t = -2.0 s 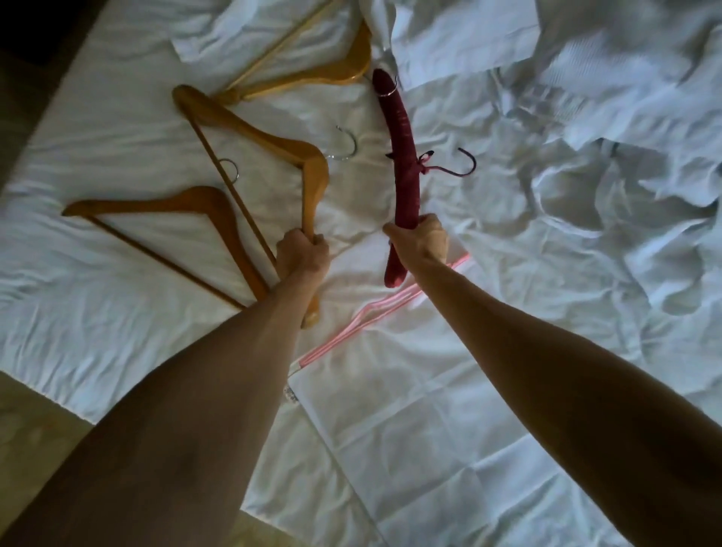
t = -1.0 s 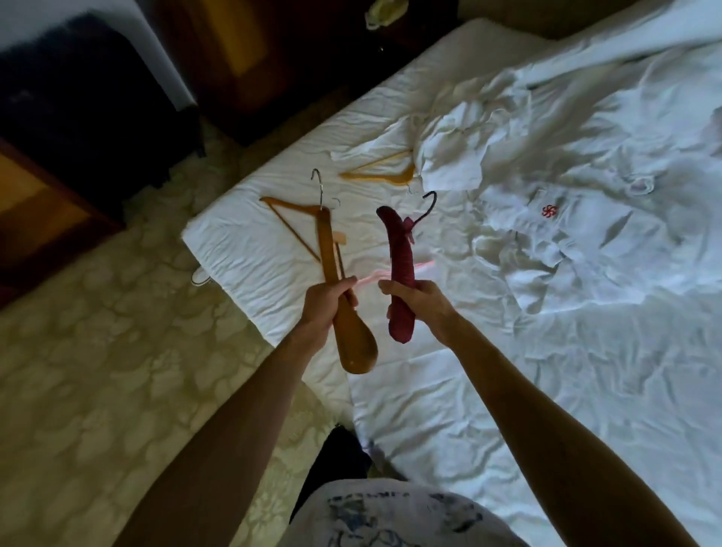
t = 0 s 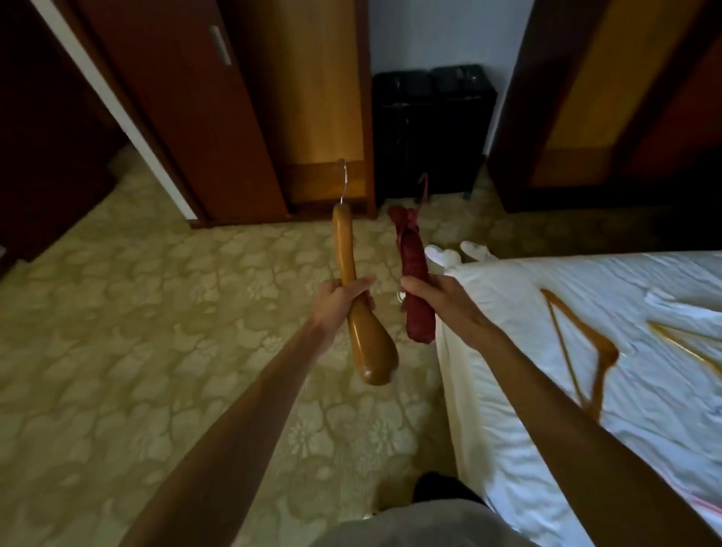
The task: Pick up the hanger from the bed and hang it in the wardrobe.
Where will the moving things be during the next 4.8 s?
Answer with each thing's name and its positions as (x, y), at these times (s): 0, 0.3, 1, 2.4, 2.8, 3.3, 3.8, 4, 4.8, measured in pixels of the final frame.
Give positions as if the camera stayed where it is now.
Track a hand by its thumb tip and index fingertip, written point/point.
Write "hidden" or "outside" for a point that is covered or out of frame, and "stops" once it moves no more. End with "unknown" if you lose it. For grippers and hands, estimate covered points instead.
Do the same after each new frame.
wide-shouldered wooden hanger: (350, 271) (309, 210) (261, 79) outside outside outside outside outside outside
red padded hanger: (412, 262) (353, 196) (288, 64) outside outside outside outside outside outside
left hand: (374, 279)/(373, 298) (329, 213)/(327, 229) (272, 75)/(274, 89) outside outside outside outside outside outside
right hand: (402, 281)/(401, 295) (345, 210)/(348, 221) (281, 68)/(288, 84) outside outside outside outside outside outside

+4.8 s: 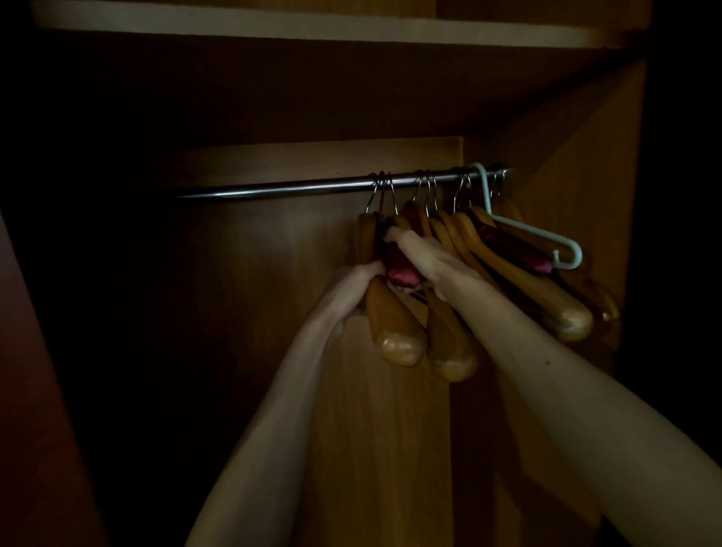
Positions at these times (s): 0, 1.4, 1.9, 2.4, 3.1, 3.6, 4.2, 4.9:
left hand: (390, 263)/(397, 278) outside outside unknown
right hand: (384, 232)/(391, 254) outside outside unknown

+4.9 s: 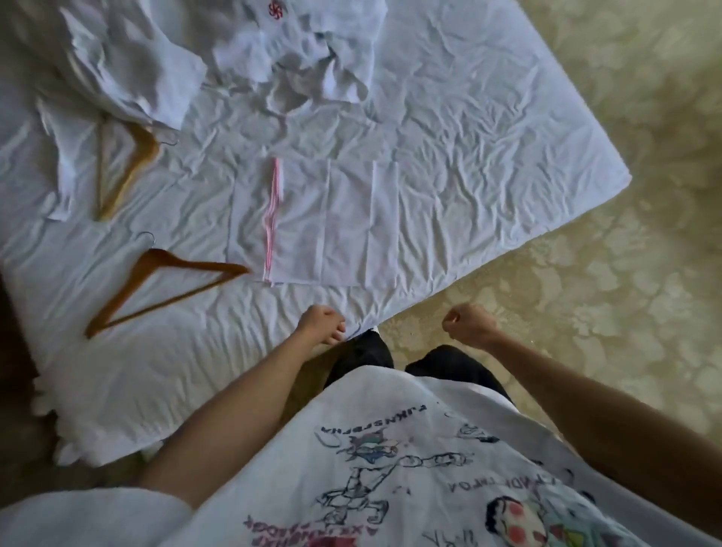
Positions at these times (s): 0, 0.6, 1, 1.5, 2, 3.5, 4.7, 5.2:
dark brown wooden hanger: (155, 263) (155, 263) (155, 263) (161, 260) (159, 262) outside outside outside
light yellow wooden hanger: (142, 147) (142, 147) (142, 147) (142, 147) (156, 147) outside outside hidden
left hand: (337, 322)/(340, 329) (282, 281)/(291, 284) (200, 267)/(207, 269) (186, 254)/(189, 265) (186, 260)/(187, 267) outside outside unknown
right hand: (449, 325)/(446, 329) (353, 230)/(356, 238) (212, 209)/(218, 214) (115, 199)/(143, 206) (127, 183)/(135, 191) outside outside unknown

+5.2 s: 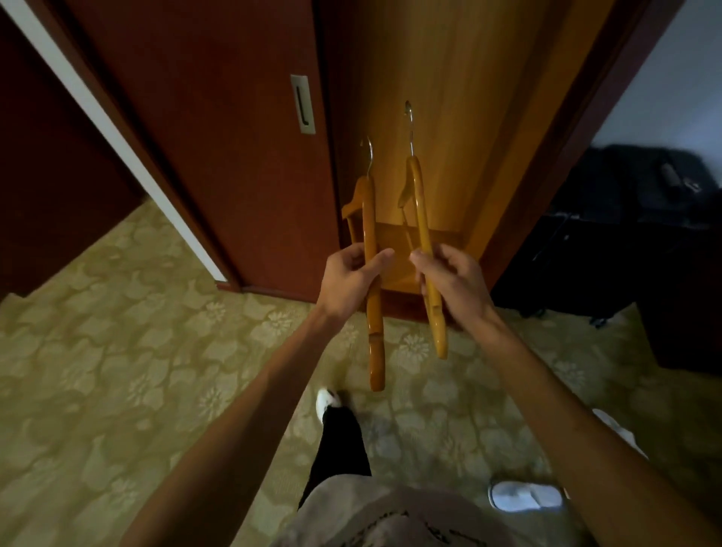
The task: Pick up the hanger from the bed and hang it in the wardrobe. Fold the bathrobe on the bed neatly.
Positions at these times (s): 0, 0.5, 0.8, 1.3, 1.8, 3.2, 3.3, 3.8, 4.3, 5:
dark brown wooden hanger: (371, 259) (347, 100) (359, 6) outside outside outside outside hidden hidden hidden
light yellow wooden hanger: (426, 246) (383, 86) outside outside outside outside outside hidden hidden hidden
left hand: (389, 251)/(386, 264) (356, 75)/(356, 100) outside outside outside outside outside (412, 171)/(410, 175) (392, 251)/(387, 251) (363, 394)/(358, 389)
right hand: (414, 250)/(412, 264) (370, 83)/(368, 96) outside/(382, 1) outside outside outside outside (423, 190)/(421, 195) (390, 291)/(388, 301) (278, 390)/(280, 382)

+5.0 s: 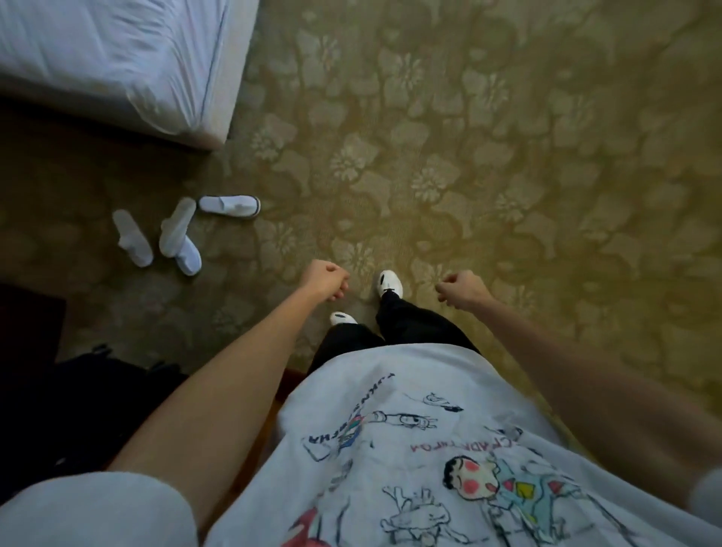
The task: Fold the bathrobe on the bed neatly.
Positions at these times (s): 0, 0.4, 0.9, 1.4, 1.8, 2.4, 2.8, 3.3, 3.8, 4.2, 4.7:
left hand: (342, 274)/(347, 280) (287, 259)/(293, 264) (230, 90)/(233, 92) outside outside outside outside outside outside outside outside
right hand: (442, 287)/(441, 297) (371, 188)/(373, 201) (343, 14)/(346, 30) outside outside outside outside outside outside outside outside

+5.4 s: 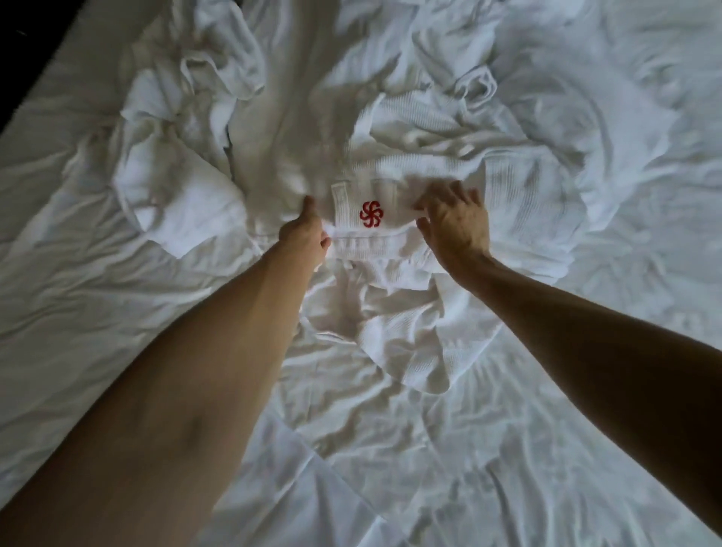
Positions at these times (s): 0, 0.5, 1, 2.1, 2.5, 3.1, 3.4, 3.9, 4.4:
white bathrobe with red logo: (400, 192) (400, 207) (424, 411) (446, 466) (440, 464) (494, 436) (498, 426) (489, 425) (483, 395)
left hand: (309, 192)/(317, 223) (281, 243)/(274, 259) outside outside outside outside outside outside (421, 460)/(420, 450)
right hand: (419, 224)/(420, 201) (426, 257)/(425, 263) outside outside outside outside outside outside/(692, 528) (668, 465)/(664, 463)

